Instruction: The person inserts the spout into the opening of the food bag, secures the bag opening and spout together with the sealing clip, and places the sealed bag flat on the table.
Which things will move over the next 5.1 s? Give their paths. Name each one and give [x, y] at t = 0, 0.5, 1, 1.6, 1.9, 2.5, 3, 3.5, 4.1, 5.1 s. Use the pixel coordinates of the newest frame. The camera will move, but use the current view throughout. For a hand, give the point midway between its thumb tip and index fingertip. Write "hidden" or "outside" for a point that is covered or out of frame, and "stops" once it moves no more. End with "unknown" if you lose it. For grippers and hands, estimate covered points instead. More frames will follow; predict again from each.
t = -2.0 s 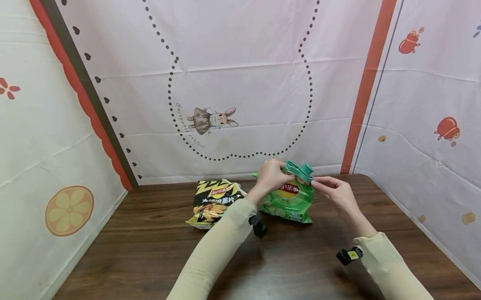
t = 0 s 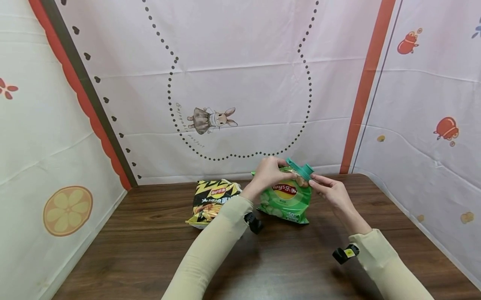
left hand: [291, 173] [289, 163] [289, 164] [290, 167] [290, 170] [278, 161] [262, 167] [259, 182] [259, 187] [260, 191]
right hand: [309, 178] [310, 178] [310, 179] [310, 181] [310, 181] [312, 180] [310, 181] [308, 183] [305, 192] [308, 194]

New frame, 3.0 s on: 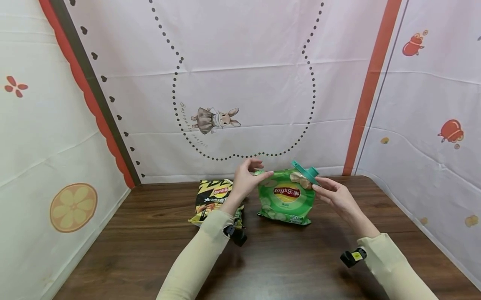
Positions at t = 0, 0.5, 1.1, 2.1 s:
left hand: [265, 167] [262, 182] [261, 187] [263, 192]
right hand: [313, 182] [310, 184] [307, 193] [310, 195]

